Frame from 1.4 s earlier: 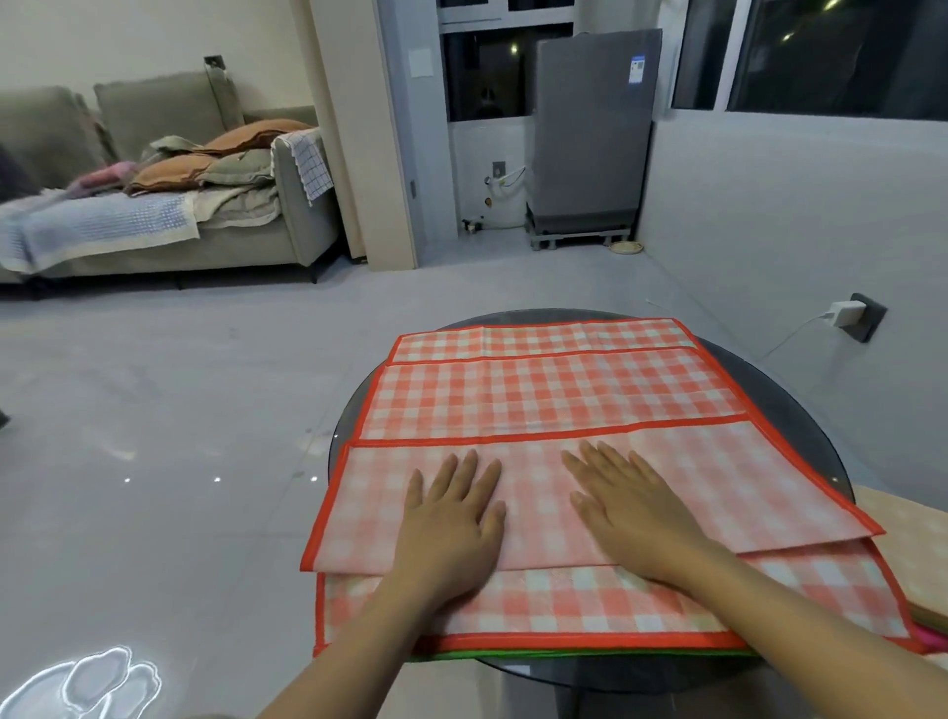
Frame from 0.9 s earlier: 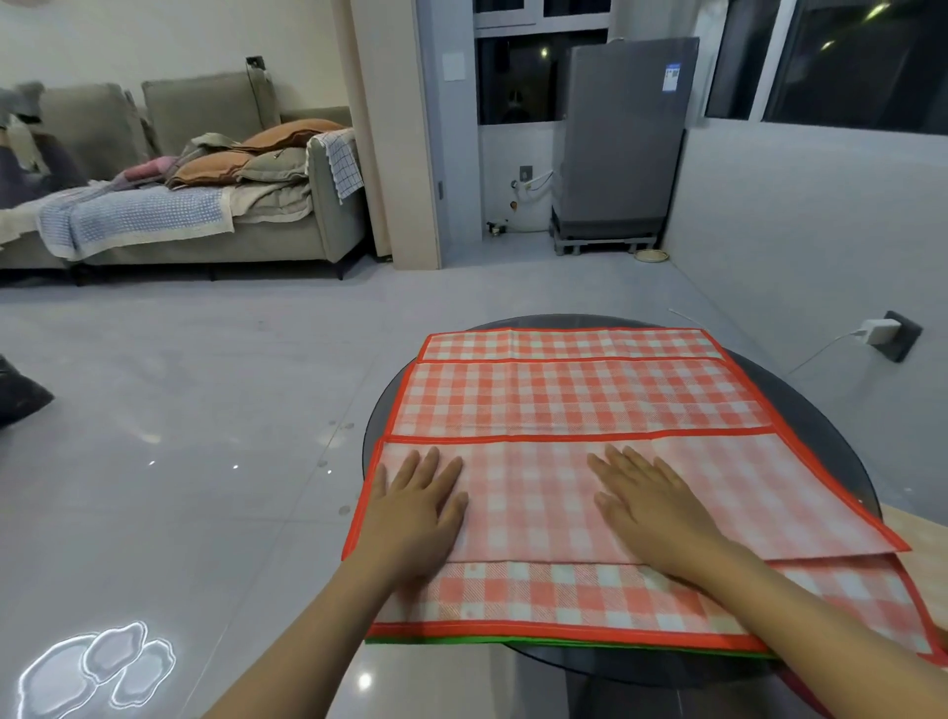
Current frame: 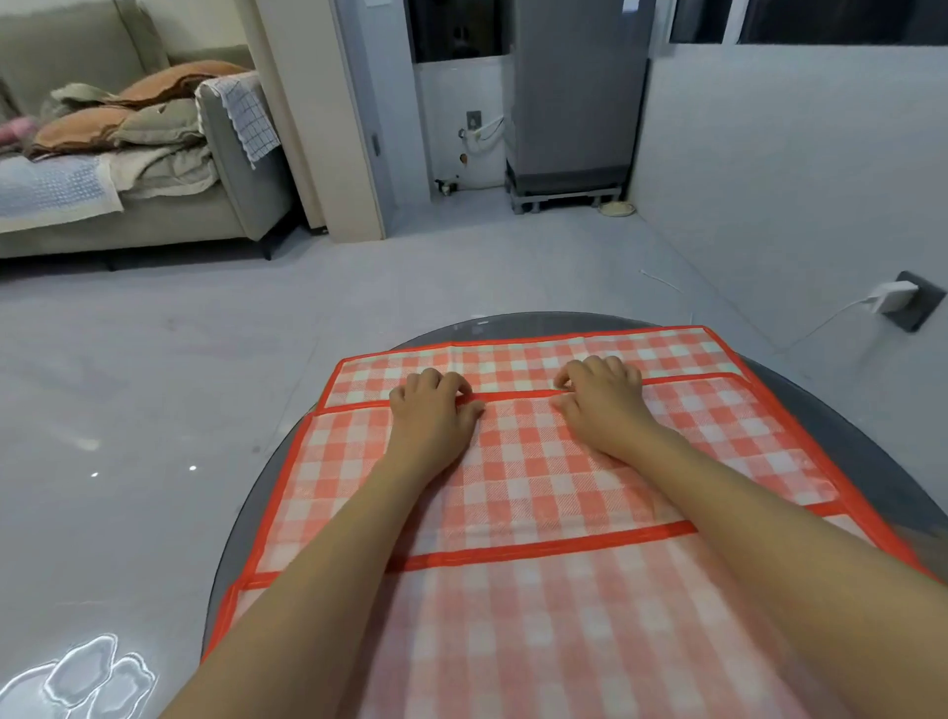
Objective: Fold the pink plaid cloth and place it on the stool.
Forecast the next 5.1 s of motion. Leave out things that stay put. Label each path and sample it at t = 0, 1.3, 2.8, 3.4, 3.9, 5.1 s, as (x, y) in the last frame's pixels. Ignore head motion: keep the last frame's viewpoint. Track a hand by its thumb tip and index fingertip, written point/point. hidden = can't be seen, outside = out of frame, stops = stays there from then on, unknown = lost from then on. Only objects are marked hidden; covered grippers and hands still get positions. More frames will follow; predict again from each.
pink plaid cloth with red trim: (541, 541) outside (604, 650) (577, 663) (573, 669) (602, 718)
left hand: (478, 392)/(467, 386) outside (581, 623)/(554, 521) (559, 599)/(548, 521) (351, 617)/(341, 540) (259, 538)/(268, 527)
right hand: (554, 388)/(556, 378) outside (767, 546)/(769, 477) (593, 587)/(575, 510) (568, 614)/(560, 525) outside/(427, 614)

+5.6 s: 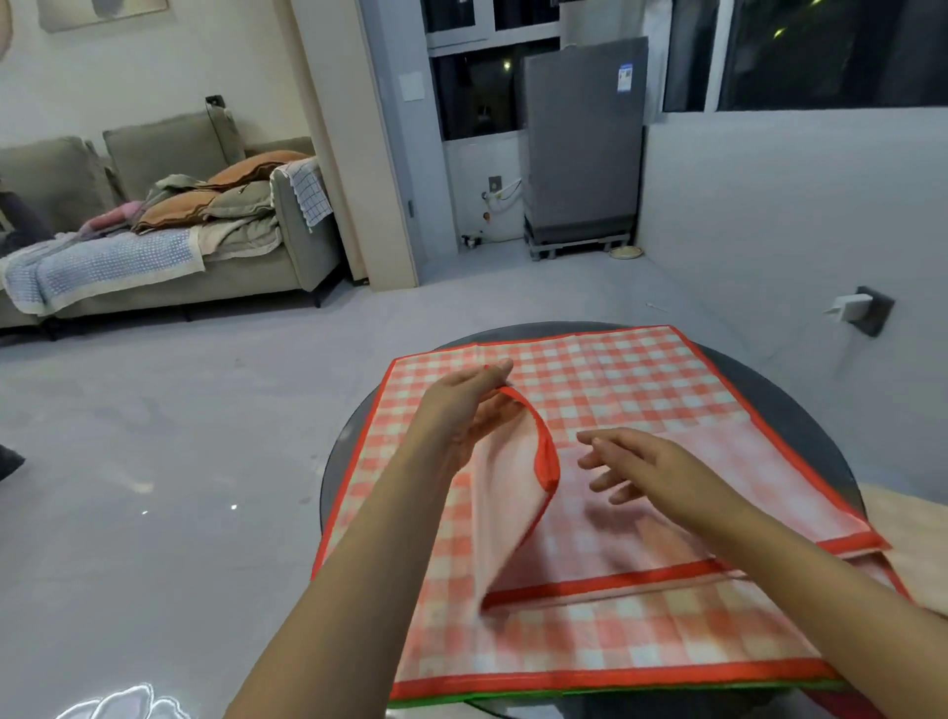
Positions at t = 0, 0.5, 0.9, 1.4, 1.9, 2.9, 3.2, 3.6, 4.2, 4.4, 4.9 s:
pink plaid cloth with red trim: (630, 511) (667, 501) (645, 510) (596, 501) (567, 489) (577, 484) (575, 481) (573, 483) (572, 471) (569, 466) (587, 515)
left hand: (513, 365)/(511, 376) (607, 422)/(578, 430) (584, 440)/(575, 444) (526, 466)/(512, 486) (511, 469)/(487, 466) (541, 499)/(530, 469) (522, 440)/(526, 430) (503, 430)/(484, 426) (499, 423)/(499, 434) (486, 412)/(500, 430) (466, 423)/(503, 452)
right hand: (591, 439)/(572, 435) (619, 513)/(615, 465) (614, 520)/(617, 479) (625, 474)/(606, 472) (590, 457)/(573, 450) (626, 501)/(626, 452) (614, 448)/(609, 419) (620, 430)/(628, 435) (629, 418)/(628, 421) (644, 411)/(631, 425) (650, 414)/(626, 443)

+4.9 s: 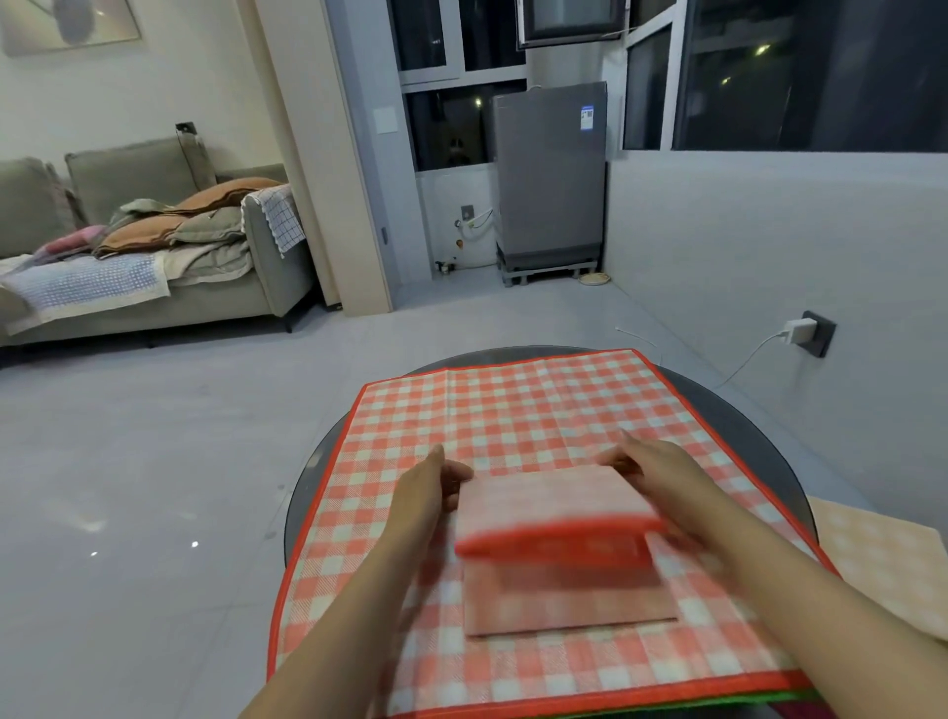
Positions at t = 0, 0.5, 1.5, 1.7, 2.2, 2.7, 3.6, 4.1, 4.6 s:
pink plaid cloth with red trim: (555, 537) (557, 544) (554, 550) (557, 548) (554, 546) (603, 521) (926, 417) (880, 529) (866, 557)
left hand: (435, 447)/(472, 476) (464, 465)/(478, 472) (496, 496)/(472, 462) (495, 492)/(473, 464) (491, 494)/(480, 485) (527, 438)/(532, 426) (856, 375)/(837, 366) (824, 511)/(794, 497) (813, 559)/(819, 548)
right hand: (613, 434)/(592, 464) (595, 457)/(594, 472) (589, 484)/(599, 447) (592, 481)/(603, 448) (591, 469)/(592, 467) (665, 429)/(659, 431) outside outside outside

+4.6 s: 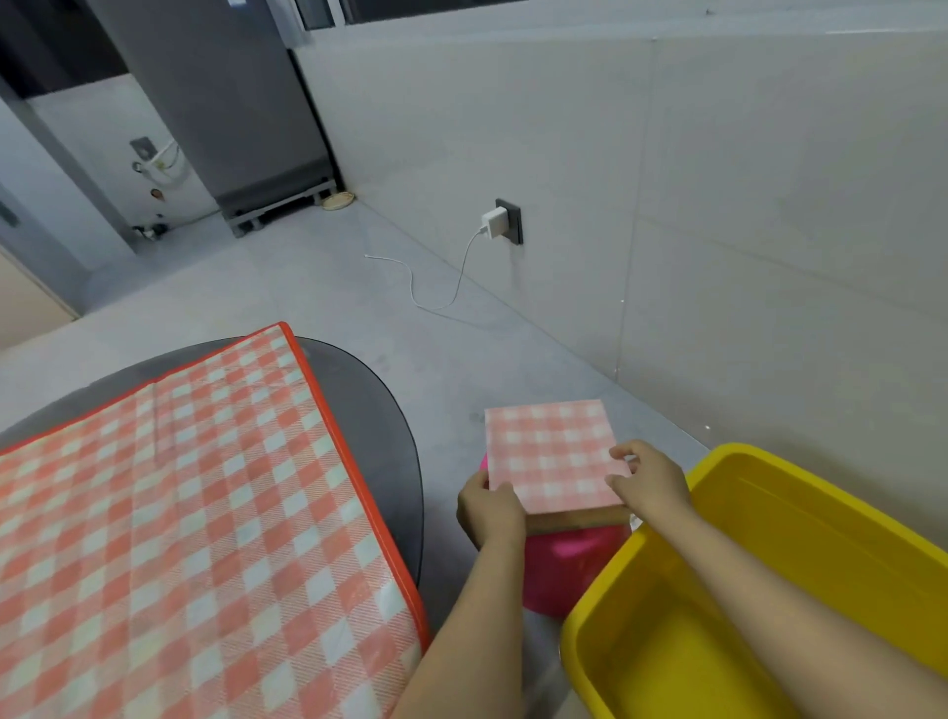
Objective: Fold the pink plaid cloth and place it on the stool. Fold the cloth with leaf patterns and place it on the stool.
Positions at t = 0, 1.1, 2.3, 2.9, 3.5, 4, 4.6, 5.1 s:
pink plaid cloth with red trim: (554, 455) (553, 452) (599, 411) stops
pink plaid cloth with red trim: (185, 534) (185, 534) (185, 534) (188, 563) (146, 553) (186, 577) (202, 553) (151, 575)
left hand: (500, 495)/(507, 477) (510, 455)/(493, 438) outside outside outside outside outside outside
right hand: (611, 476)/(613, 453) (584, 451)/(580, 424) outside outside outside outside (87, 574)/(96, 576) outside

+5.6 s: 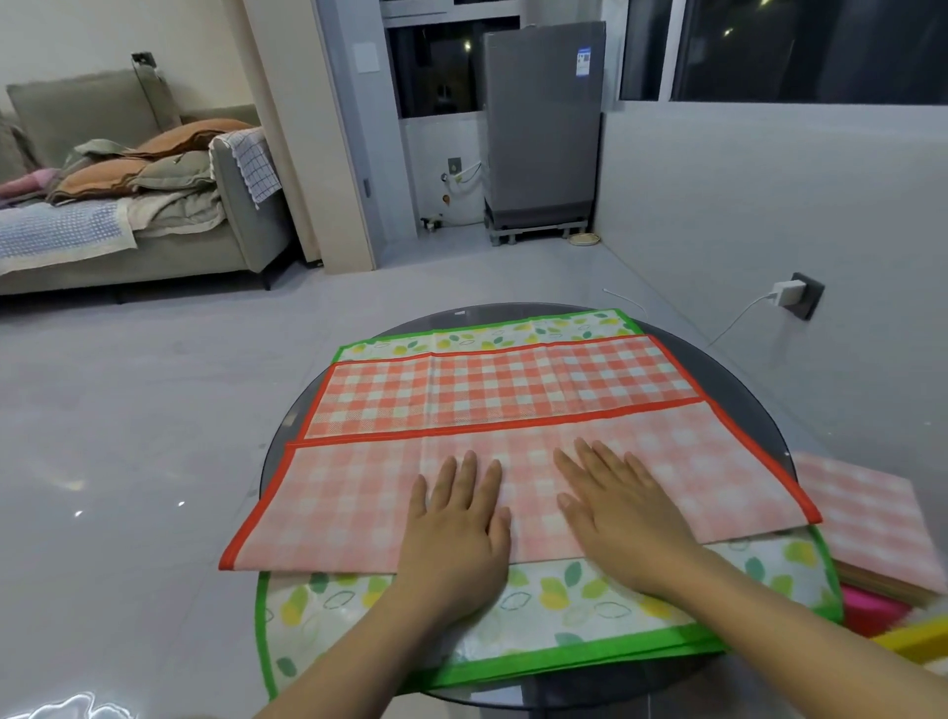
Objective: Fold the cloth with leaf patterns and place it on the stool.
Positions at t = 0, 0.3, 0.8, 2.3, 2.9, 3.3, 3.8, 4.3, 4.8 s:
pink plaid cloth with red trim: (507, 437) (505, 435) (506, 439) (493, 439) (503, 446) (501, 444) (501, 440) (511, 473) (515, 489)
left hand: (505, 499)/(496, 447) (505, 500)/(496, 448) (508, 501)/(496, 450) (448, 418)/(456, 416) (456, 346)/(455, 338) (456, 333)/(454, 337) (446, 340)/(441, 346) (457, 522)/(455, 519) (467, 558)/(461, 554)
right hand: (560, 486)/(556, 436) (661, 472)/(659, 425) (595, 467)/(593, 421) (521, 432)/(515, 396) (527, 345)/(527, 330) (525, 330)/(531, 333) (548, 325)/(557, 331) (571, 495)/(577, 495) (570, 548)/(580, 536)

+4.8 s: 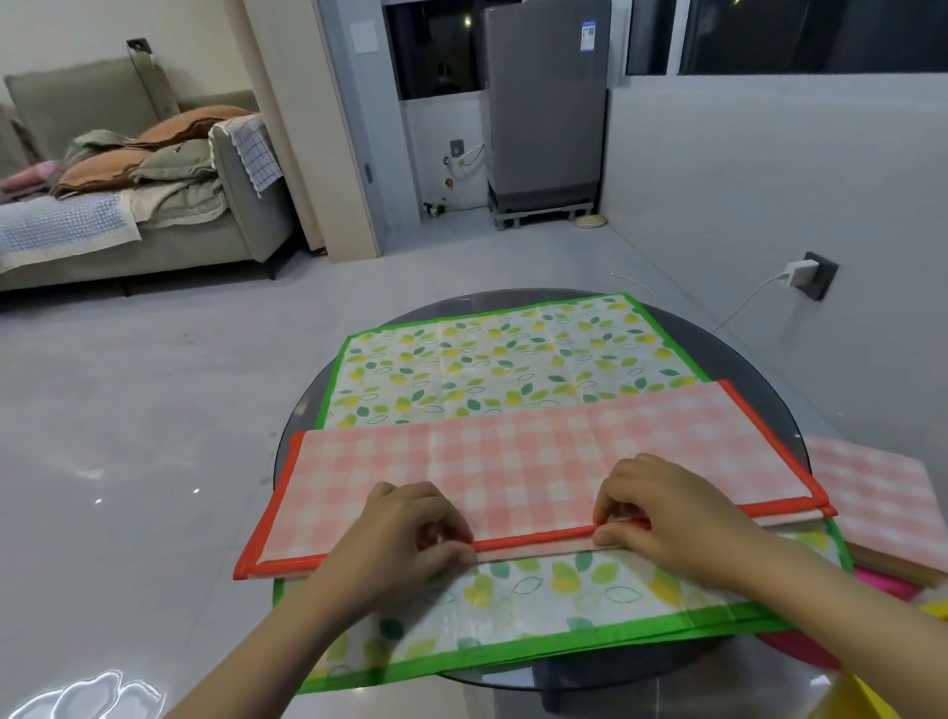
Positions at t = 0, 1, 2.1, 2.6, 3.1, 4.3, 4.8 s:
pink plaid cloth with red trim: (526, 477) (534, 479) (533, 485) (524, 481) (534, 480) (528, 478) (606, 464)
left hand: (480, 546)/(474, 542) (546, 446)/(537, 401) (541, 444)/(536, 401) (478, 438)/(474, 398) (374, 446)/(364, 410) (313, 390)/(305, 385) (434, 345)/(440, 342)
right hand: (582, 535)/(591, 523) (560, 511)/(573, 507) (624, 401)/(629, 363) (536, 439)/(531, 398) (534, 438)/(531, 398) (421, 530)/(426, 442) (499, 454)/(498, 409)

